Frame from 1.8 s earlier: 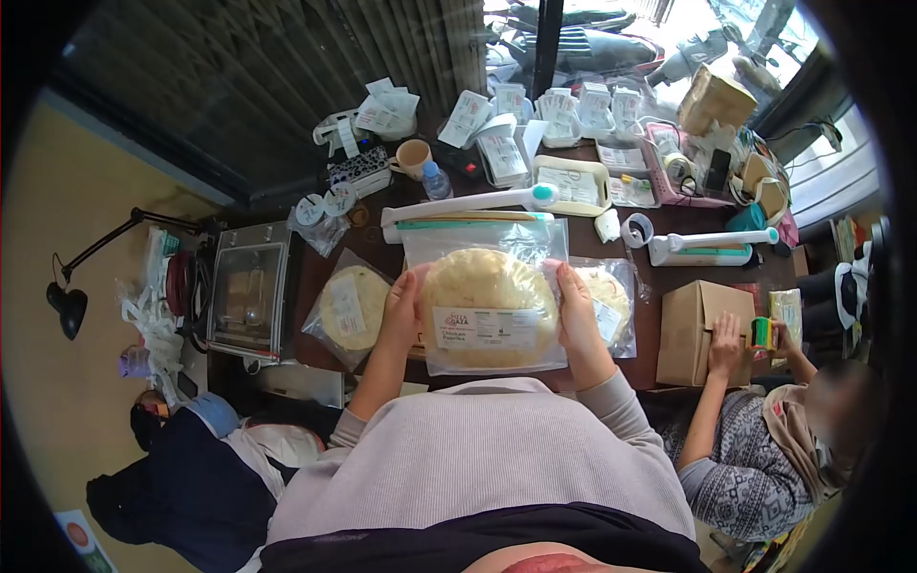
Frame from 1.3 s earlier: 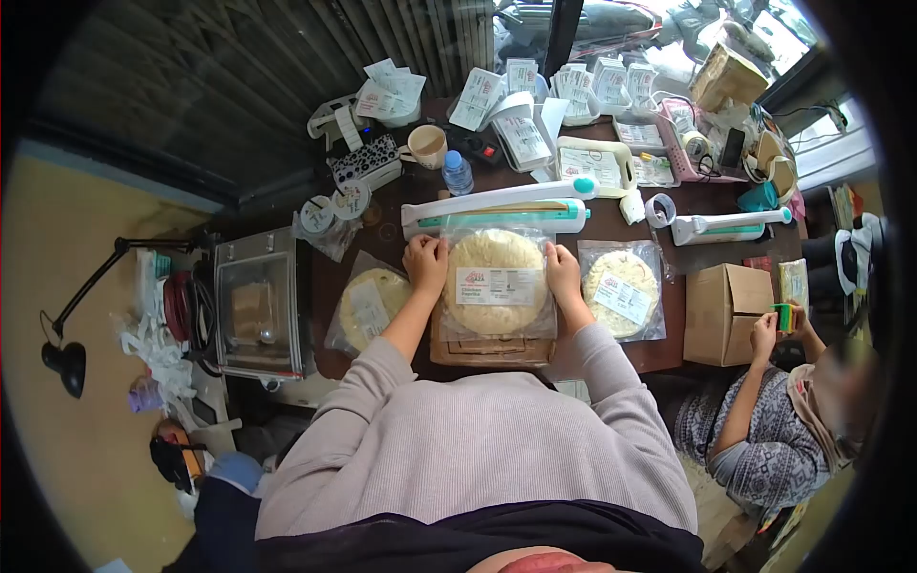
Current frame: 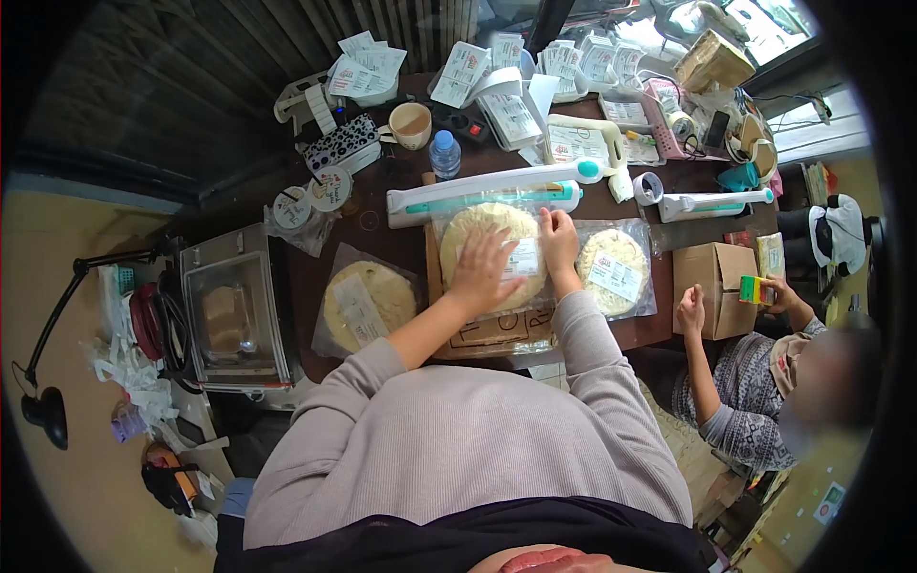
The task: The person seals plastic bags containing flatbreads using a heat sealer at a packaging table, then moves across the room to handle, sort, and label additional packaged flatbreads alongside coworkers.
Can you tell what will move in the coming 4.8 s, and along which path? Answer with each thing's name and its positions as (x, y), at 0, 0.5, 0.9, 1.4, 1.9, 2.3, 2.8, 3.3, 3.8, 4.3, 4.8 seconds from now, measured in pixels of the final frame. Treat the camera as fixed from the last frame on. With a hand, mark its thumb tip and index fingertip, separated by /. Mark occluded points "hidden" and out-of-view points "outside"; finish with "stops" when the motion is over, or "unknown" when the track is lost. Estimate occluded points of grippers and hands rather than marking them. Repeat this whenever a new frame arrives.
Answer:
white and teal heat sealer: (491, 191) (492, 189) (478, 196) (467, 197) (468, 192) (470, 193) (472, 194) (482, 197) (482, 196) (484, 197) (490, 196)
left hand: (521, 271)/(508, 240) (522, 268)/(509, 230) (519, 272)/(506, 238) (329, 330)/(302, 332) (318, 328)/(316, 335) (316, 333)/(317, 338) (310, 329)/(317, 339) (313, 332)/(316, 341) (312, 331)/(316, 343) (312, 321)/(314, 333) (311, 329)/(314, 341)
right hand: (547, 212)/(551, 225) (471, 170)/(492, 178) (458, 173)/(479, 185) (457, 170)/(479, 180) (457, 171)/(479, 180) (456, 171)/(478, 179) (458, 172)/(482, 181) (457, 175)/(479, 183) (456, 173)/(481, 185) (459, 174)/(486, 186) (473, 174)/(489, 172)

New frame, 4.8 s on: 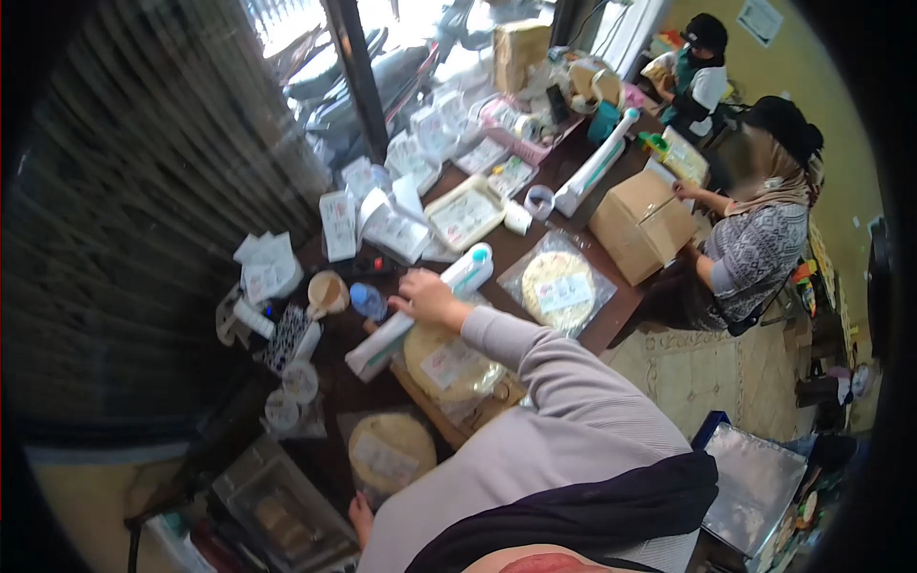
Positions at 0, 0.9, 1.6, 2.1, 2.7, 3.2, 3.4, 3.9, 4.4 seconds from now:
flatbread in labeled plastic bag: (453, 358) (473, 333) (569, 279) (561, 277) stops
flatbread in labeled plastic bag: (391, 453) (378, 455) (524, 373) (549, 339) (468, 363) (458, 350) stops
left hand: (358, 492)/(367, 500) (329, 488)/(334, 481) (504, 408)/(500, 424) (427, 355)/(443, 334) (405, 361)/(402, 365) (395, 351)/(381, 357) (468, 342)/(437, 326) (484, 341)/(456, 322) (498, 400)/(476, 374)
right hand: (394, 306)/(406, 295) (538, 307)/(525, 305) (574, 284)/(574, 245) (574, 300)/(552, 320) (476, 296)/(486, 308) (473, 276)/(480, 284) (445, 277)/(449, 279) (392, 303)/(416, 303) (392, 304)/(414, 299)

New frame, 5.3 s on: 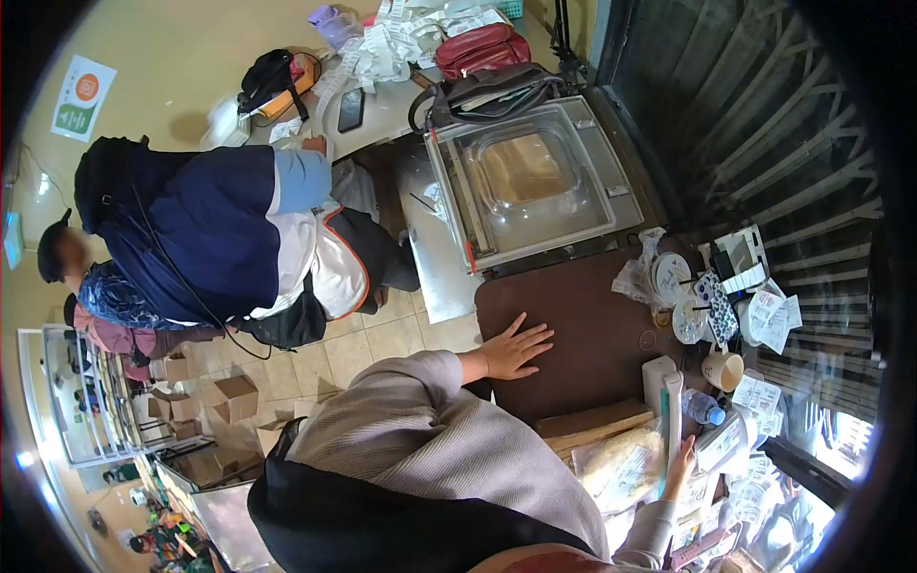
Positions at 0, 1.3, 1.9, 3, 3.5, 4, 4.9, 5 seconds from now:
flatbread in labeled plastic bag: (619, 467) (619, 467) (619, 467) (630, 509) (594, 550) (595, 553) outside outside
white and teal heat sealer: (668, 437) (667, 436) (664, 430) (667, 496) stops
right hand: (694, 437)/(678, 441) (693, 437)/(679, 441) (688, 439)/(687, 438) (620, 538)/(625, 525) outside/(585, 565) outside outside outside

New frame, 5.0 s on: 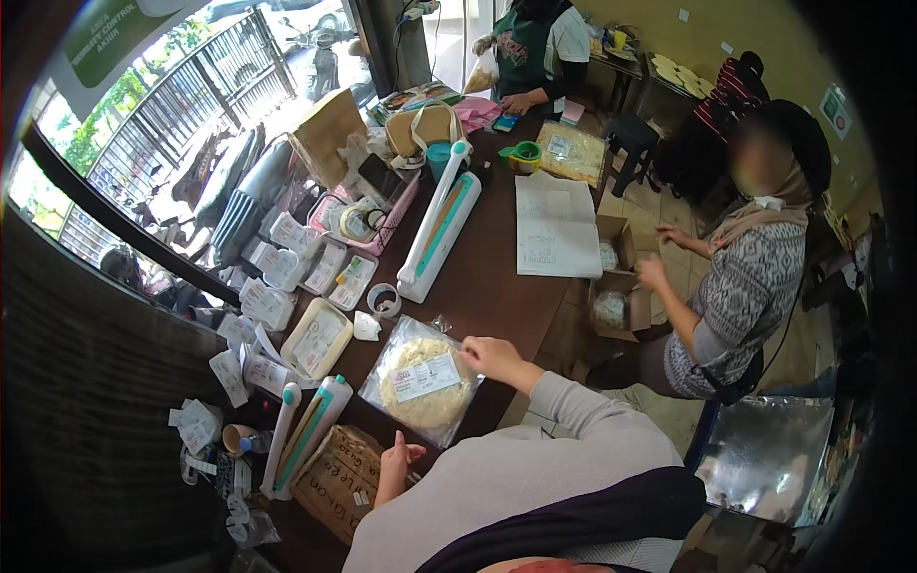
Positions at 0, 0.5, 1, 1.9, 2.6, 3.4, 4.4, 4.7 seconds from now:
left hand: (397, 435)/(405, 459) (395, 424)/(414, 431) (387, 428)/(400, 423) (387, 425)/(398, 420) (389, 427)/(400, 422) (394, 429)/(406, 428) (396, 451)/(409, 445) (349, 475)/(356, 469)
right hand: (461, 356)/(469, 355) (380, 431)/(365, 406) (386, 431)/(369, 407) (389, 436)/(369, 413) (392, 441)/(368, 422) (393, 449)/(367, 427) (406, 472)/(381, 446) (408, 455)/(392, 438)

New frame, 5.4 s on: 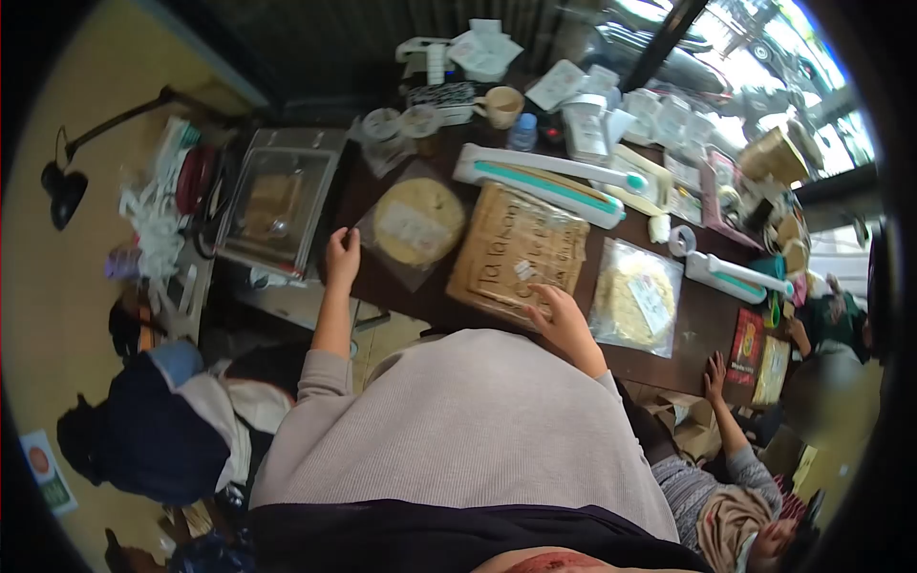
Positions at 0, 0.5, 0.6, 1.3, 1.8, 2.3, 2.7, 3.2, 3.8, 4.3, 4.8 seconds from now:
flatbread in labeled plastic bag: (417, 222) (417, 221) (417, 221) (392, 228) (496, 240) (556, 244) (535, 254) (536, 233) (551, 220) (533, 232) (531, 234)
left hand: (354, 231)/(344, 229) (364, 226)/(361, 237) (363, 222)/(361, 233) (404, 199)/(408, 191) (410, 179)/(444, 179) (536, 221)/(549, 211) (503, 204)/(498, 205) (491, 186)/(484, 190) (536, 199)/(519, 170) (560, 244)/(552, 203) (546, 253)/(539, 217)
right hand: (528, 308)/(533, 288) (470, 282)/(478, 266) (468, 283)/(479, 269) (432, 231)/(438, 214) (585, 235)/(561, 225) (595, 260)/(575, 242) (590, 240)/(582, 249) (590, 208)/(589, 223) (614, 181)/(618, 187) (526, 147)/(540, 171) (523, 154)/(541, 174)

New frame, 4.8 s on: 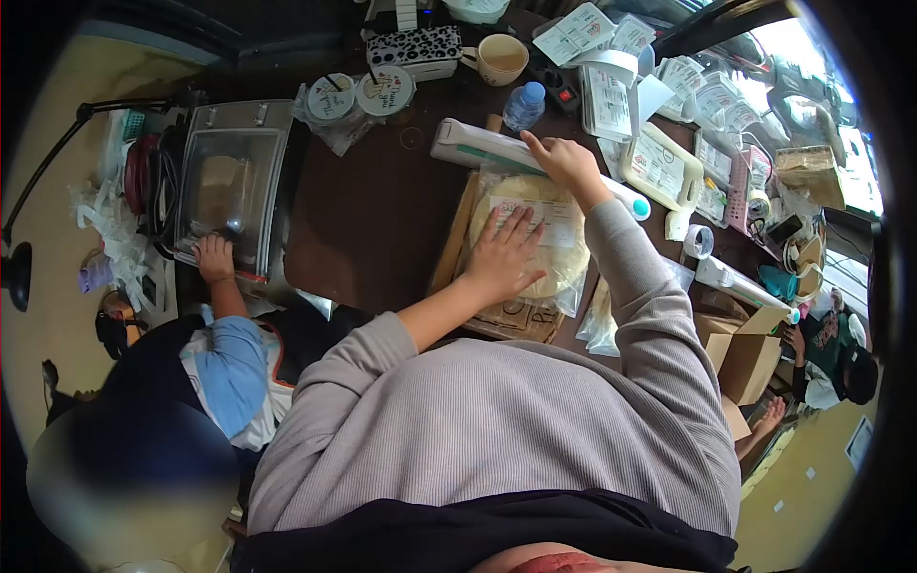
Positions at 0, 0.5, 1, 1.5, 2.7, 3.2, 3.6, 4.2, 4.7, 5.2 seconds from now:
white and teal heat sealer: (537, 160) (549, 158) (537, 164) (542, 165) (556, 173) (564, 166) (557, 167) (545, 168) (552, 166) (565, 167)
bunch of white printed labels: hidden hidden hidden hidden (642, 53) (680, 52) (562, 9) (329, 137) (310, 161) hidden
left hand: (543, 274)/(539, 226) (511, 267)/(510, 210) (514, 265)/(513, 208) (533, 244)/(519, 181) (642, 44)/(649, 32) (660, 34)/(664, 26) outside (283, 167)/(287, 164) (279, 203)/(272, 201) (654, 34)/(648, 18)
right hand: (526, 138)/(547, 158) (521, 121)/(541, 133) (525, 131)/(540, 151) (527, 134)/(545, 154) (536, 154)/(535, 154) (543, 132)/(550, 153) (536, 131)/(547, 151) (533, 131)/(546, 154) (536, 131)/(546, 152) (544, 130)/(552, 154)

